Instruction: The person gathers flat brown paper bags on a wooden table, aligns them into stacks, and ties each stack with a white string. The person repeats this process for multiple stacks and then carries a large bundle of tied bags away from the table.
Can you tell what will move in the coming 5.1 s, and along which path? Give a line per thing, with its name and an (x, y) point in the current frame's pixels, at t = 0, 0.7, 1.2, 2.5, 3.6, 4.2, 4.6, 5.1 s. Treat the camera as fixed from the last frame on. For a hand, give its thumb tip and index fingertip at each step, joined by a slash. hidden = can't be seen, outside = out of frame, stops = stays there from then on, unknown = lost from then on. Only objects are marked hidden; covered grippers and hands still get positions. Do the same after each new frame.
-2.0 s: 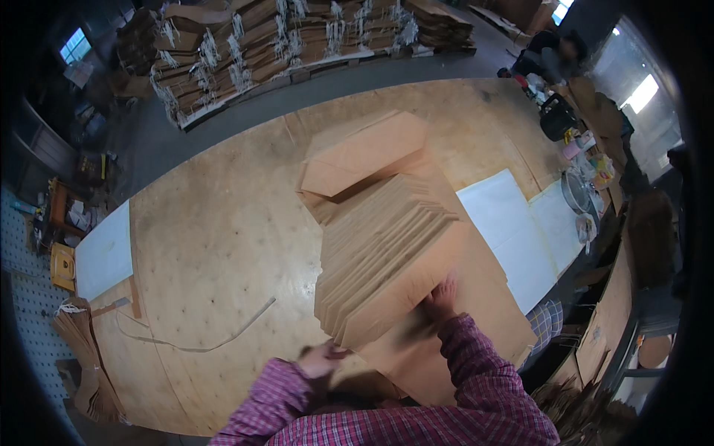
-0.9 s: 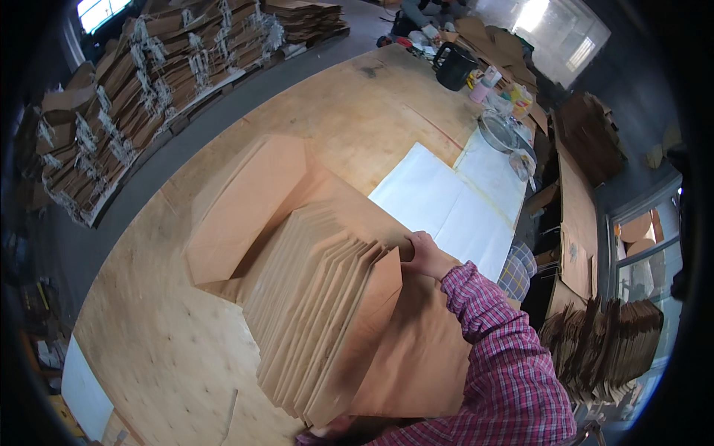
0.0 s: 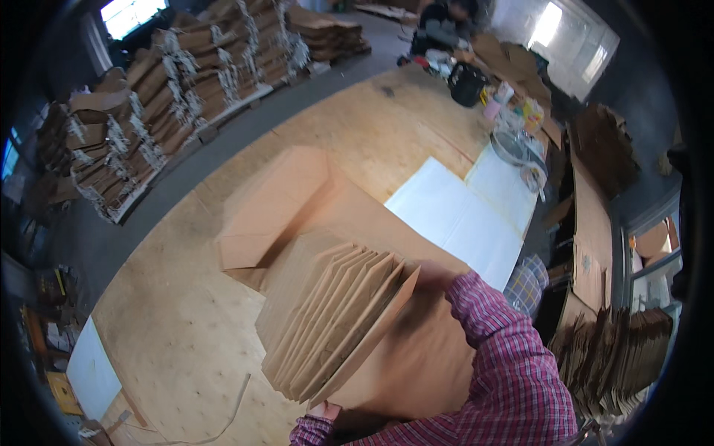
stack of brown paper bags: (374, 334) outside outside outside outside outside outside outside
left hand: (317, 383)/(327, 373) outside outside outside outside outside stops
right hand: (402, 285)/(405, 270) outside outside outside outside (323, 436)/(300, 419) outside (319, 421)/(307, 421)

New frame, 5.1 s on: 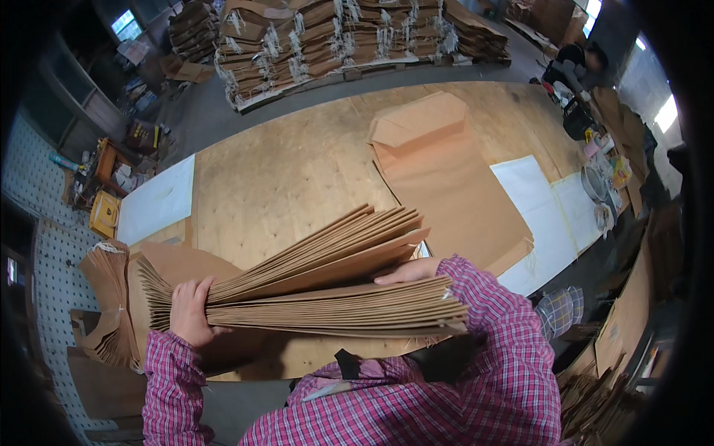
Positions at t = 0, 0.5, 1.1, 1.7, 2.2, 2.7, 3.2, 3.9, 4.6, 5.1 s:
stack of brown paper bags: (301, 295) (301, 289) (279, 289) (275, 287) (274, 288) (274, 288) (273, 285) (278, 289) (277, 288) (273, 286)
left hand: (228, 329)/(211, 280) (234, 318)/(213, 294) (240, 321)/(225, 273) (238, 316)/(223, 266) (240, 316)/(226, 269) (242, 313)/(226, 276) (243, 314)/(225, 281) (243, 314)/(227, 281) stops
right hand: (388, 272)/(371, 278) (425, 330)/(444, 272) (418, 250)/(394, 224) (398, 246)/(382, 236) (438, 272)/(416, 239) (417, 269)/(402, 241) (389, 247)/(381, 219) (373, 234)/(369, 224) (378, 234)/(381, 229) (402, 225)/(384, 209)

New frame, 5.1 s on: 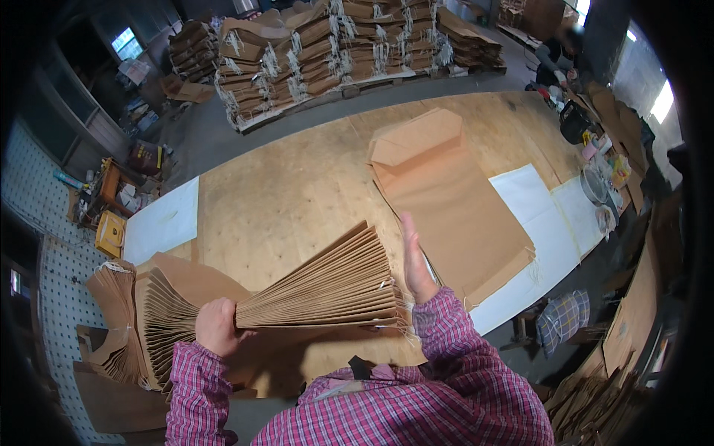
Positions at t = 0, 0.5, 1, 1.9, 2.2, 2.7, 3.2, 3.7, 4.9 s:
stack of brown paper bags: (279, 307) (250, 326) (241, 349) (268, 351) (248, 342) (234, 346) (234, 346) (237, 342) (214, 346)
left hand: (254, 331)/(237, 307) (254, 316)/(251, 308) (187, 342)/(187, 339) (230, 355)/(212, 319) (237, 397)/(215, 359) (190, 347)/(203, 322) (190, 314)/(206, 289) (194, 415)/(197, 408) (197, 380)/(194, 370)
right hand: (401, 245)/(385, 229) (267, 314)/(253, 296) (287, 323)/(289, 323) (241, 337)/(238, 326) (245, 348)/(238, 326) (241, 350)/(236, 327) (242, 352)/(234, 325) (244, 351)/(235, 328) (237, 354)/(229, 326)

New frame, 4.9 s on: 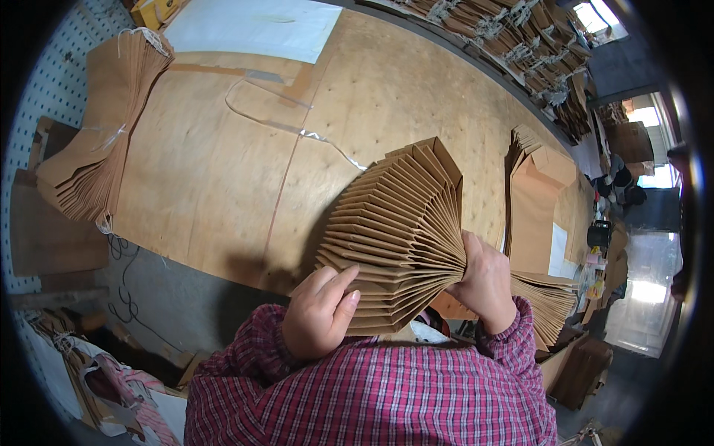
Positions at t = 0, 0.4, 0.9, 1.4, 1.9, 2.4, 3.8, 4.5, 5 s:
stack of brown paper bags: (435, 256) (435, 262) (436, 262) (436, 260) (439, 260) (440, 257) (456, 260) (473, 280) (471, 275)
a few brown paper bags: hidden hidden hidden hidden hidden hidden hidden (533, 186) (541, 224)
left hand: (354, 297)/(354, 277) (361, 284)/(354, 280) (361, 271)/(360, 253) (366, 260)/(363, 251) (374, 240)/(376, 222) (385, 229)/(389, 204) (437, 284)/(437, 225) (406, 270)/(406, 250) (401, 269)/(424, 249)
right hand: (437, 271)/(460, 238) (439, 277)/(461, 239) (450, 280)/(460, 236) (448, 282)/(459, 242) (449, 281)/(457, 240) (452, 280)/(457, 240) (441, 281)/(453, 240) (583, 225)/(587, 227) (523, 223)/(512, 213)

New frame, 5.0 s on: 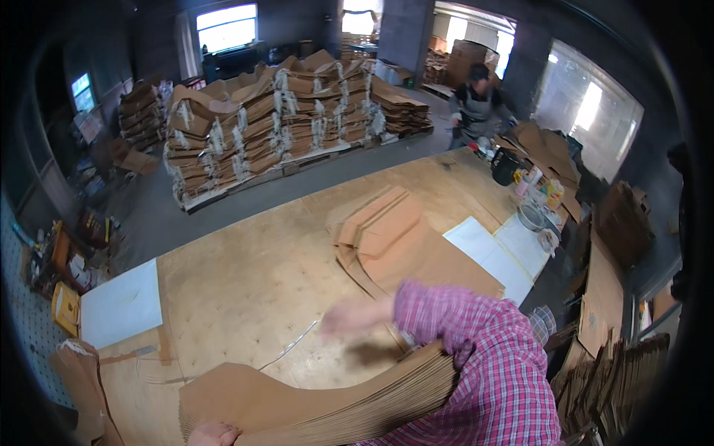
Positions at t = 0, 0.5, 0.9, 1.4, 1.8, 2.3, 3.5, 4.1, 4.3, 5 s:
stack of brown paper bags: (324, 413) (292, 427) (325, 429) outside outside (245, 393) (247, 384) (249, 382) (245, 395) (237, 405)
left hand: outside/(239, 431) outside (294, 436)/(294, 435) (259, 437)/(261, 435) (129, 436)/(135, 430) (199, 395)/(193, 404) (179, 319)/(169, 309) (184, 324)/(171, 313) (188, 392)/(179, 390) outside
right hand: (329, 339)/(329, 330) (327, 428)/(322, 417) outside/(336, 437) outside unknown

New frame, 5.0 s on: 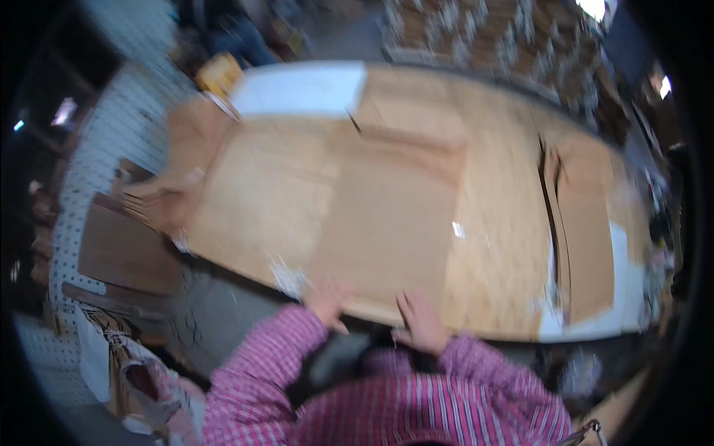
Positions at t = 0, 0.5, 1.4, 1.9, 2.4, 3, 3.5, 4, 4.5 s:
stack of brown paper bags: (390, 217) (393, 210) (385, 188) stops
stack of brown paper bags: (575, 234) (575, 234) (575, 234) (575, 234) (566, 209) (562, 215) (555, 215) (575, 202) (582, 240)
a few brown paper bags: (587, 236) (587, 236) (578, 239) (574, 223) (573, 211) hidden hidden hidden hidden
left hand: (343, 329)/(354, 290) (332, 280)/(332, 264) (516, 265)/(515, 256) (540, 197)/(534, 195) (533, 164)/(526, 160) (534, 183)/(529, 189) (526, 183)/(518, 189) (518, 207)/(524, 215) (538, 297)/(533, 292)
right hand: (397, 334)/(403, 298) (403, 320)/(402, 290) (584, 260)/(592, 255) (596, 229)/(600, 231) (594, 215)/(595, 215) (587, 207)/(591, 220) (584, 207)/(586, 218) (611, 184)/(619, 179) (583, 255)/(596, 229)

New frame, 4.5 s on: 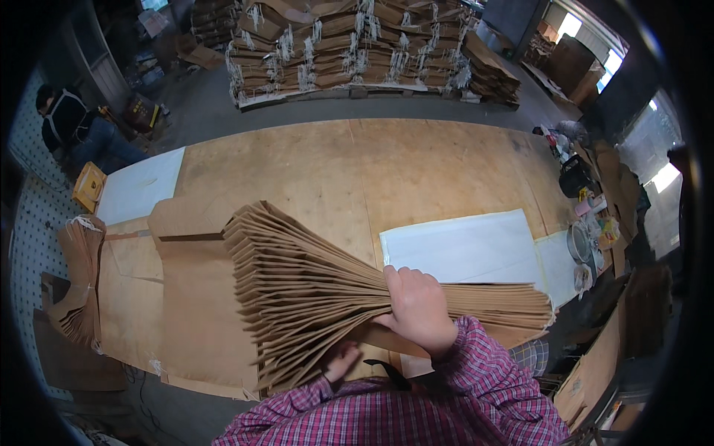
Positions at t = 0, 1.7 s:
stack of brown paper bags: (374, 299) (418, 315)
left hand: (364, 354)/(362, 347) (343, 329)/(348, 283)
right hand: (378, 319)/(390, 283) (521, 329)/(548, 291)

